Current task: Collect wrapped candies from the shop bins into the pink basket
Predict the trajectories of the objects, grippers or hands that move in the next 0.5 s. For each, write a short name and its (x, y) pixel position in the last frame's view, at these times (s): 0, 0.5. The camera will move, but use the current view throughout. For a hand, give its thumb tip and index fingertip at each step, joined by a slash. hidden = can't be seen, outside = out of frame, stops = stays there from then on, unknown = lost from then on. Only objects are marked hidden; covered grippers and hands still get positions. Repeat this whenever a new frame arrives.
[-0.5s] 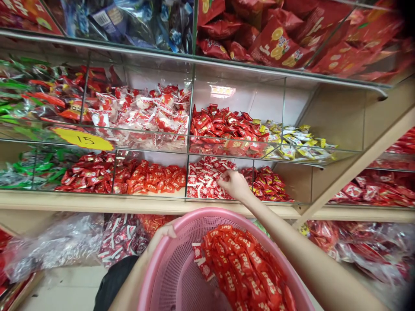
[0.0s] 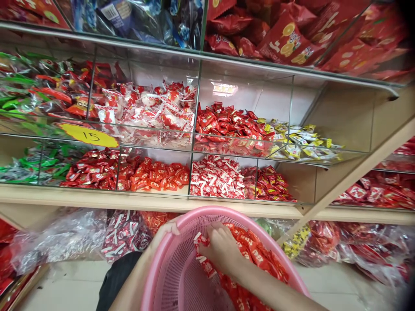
right hand: (204, 243)/(205, 239) (218, 227)/(222, 226)

